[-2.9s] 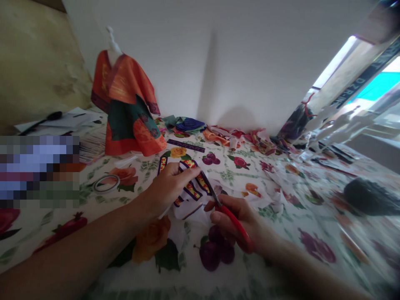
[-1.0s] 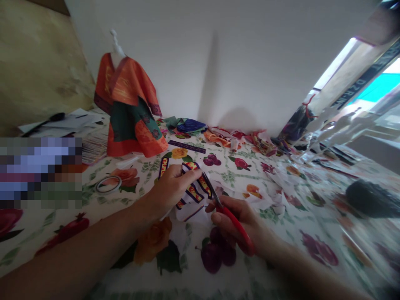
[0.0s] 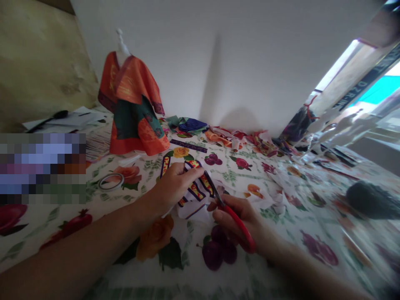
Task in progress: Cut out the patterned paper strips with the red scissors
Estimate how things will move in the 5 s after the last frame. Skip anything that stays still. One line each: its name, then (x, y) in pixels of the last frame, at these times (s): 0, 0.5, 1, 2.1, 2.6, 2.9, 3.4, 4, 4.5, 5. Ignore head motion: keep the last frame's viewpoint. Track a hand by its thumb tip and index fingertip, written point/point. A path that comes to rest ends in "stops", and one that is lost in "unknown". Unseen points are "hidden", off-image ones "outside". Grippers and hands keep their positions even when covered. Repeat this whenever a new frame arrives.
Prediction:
right hand: (209, 211)/(209, 218) (210, 211)/(211, 218) (210, 212)/(210, 219) (208, 212)/(210, 219) (209, 213)/(211, 219) (209, 212)/(211, 218) (214, 210)/(211, 218) (218, 209)/(211, 218) (223, 206)/(209, 216) (231, 208)/(213, 218)

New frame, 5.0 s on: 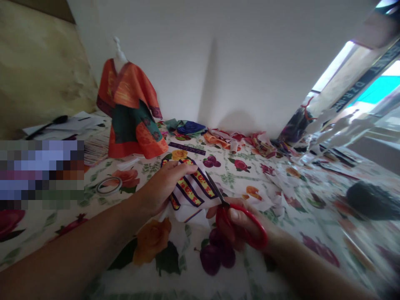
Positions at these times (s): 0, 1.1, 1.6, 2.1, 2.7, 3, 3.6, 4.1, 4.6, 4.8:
left hand: (201, 169)/(196, 177) (203, 167)/(193, 175) (208, 174)/(199, 180) (209, 174)/(201, 179) (210, 180)/(203, 182) unknown
right hand: (227, 211)/(210, 221) (234, 214)/(209, 226) (227, 216)/(209, 223) (225, 217)/(209, 222) (218, 213)/(210, 218) stops

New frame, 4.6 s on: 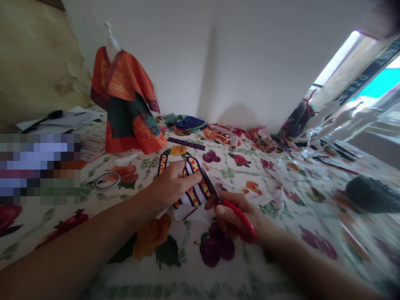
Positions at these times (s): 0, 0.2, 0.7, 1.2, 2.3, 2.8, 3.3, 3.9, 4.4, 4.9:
red-handled scissors: (221, 202) (222, 200) (223, 196) (224, 192) (223, 195) (223, 196) (223, 200) stops
left hand: (210, 177)/(208, 169) (209, 167)/(204, 175) (201, 157)/(193, 158) (190, 148)/(199, 166) (213, 179)/(203, 173) (209, 171)/(202, 170) (205, 168)/(201, 165) (210, 180)/(201, 174) (206, 171)/(201, 172) (205, 168)/(200, 168)
right hand: (213, 207)/(212, 217) (215, 205)/(214, 215) (216, 200)/(222, 215) (219, 194)/(214, 208) (217, 199)/(220, 212) (216, 202)/(219, 216) (216, 205)/(216, 216) stops

